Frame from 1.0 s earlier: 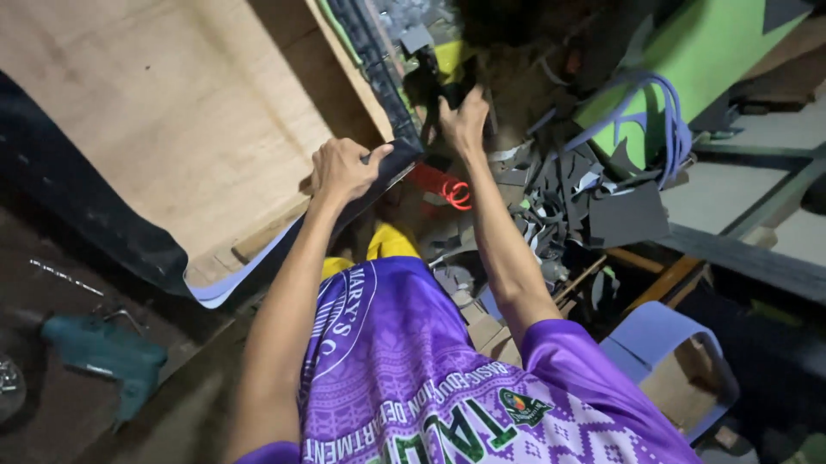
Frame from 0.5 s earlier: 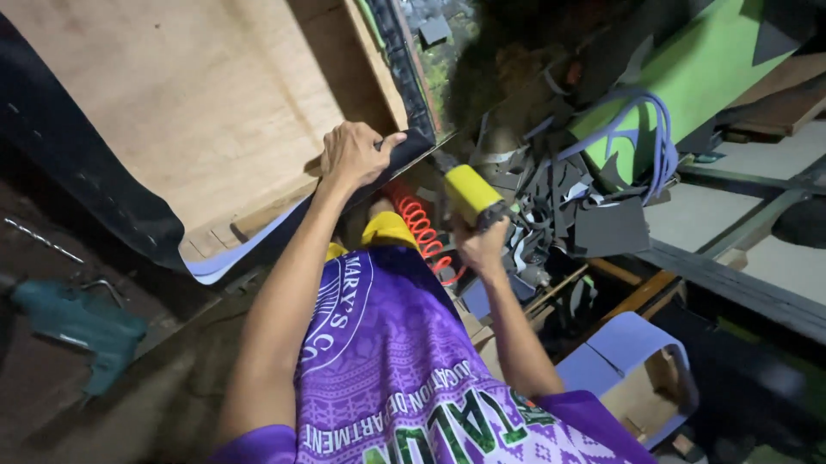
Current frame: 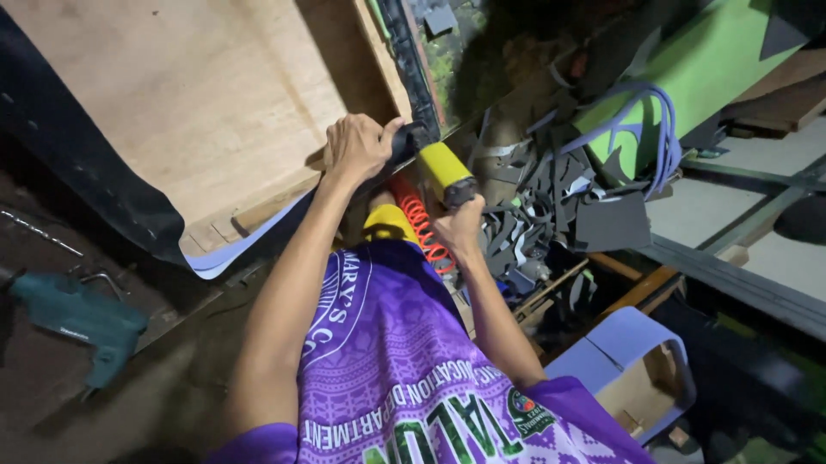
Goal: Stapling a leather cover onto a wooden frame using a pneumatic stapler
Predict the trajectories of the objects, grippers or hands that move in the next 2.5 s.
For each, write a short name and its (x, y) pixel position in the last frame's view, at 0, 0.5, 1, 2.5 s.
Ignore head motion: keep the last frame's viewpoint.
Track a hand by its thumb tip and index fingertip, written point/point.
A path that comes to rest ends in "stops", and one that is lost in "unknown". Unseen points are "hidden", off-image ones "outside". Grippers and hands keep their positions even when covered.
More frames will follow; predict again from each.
yellow and black pneumatic stapler: (445, 171) (508, 69) (486, 8) (486, 8)
black leather cover: (398, 146) (401, 147) (386, 171) (394, 148)
left hand: (397, 120)/(375, 153) (402, 162)/(374, 151) (375, 177)/(368, 174) (375, 145)/(369, 152)
right hand: (423, 186)/(426, 178) (495, 96)/(502, 86) (389, 175)/(385, 160) (460, 50)/(461, 41)

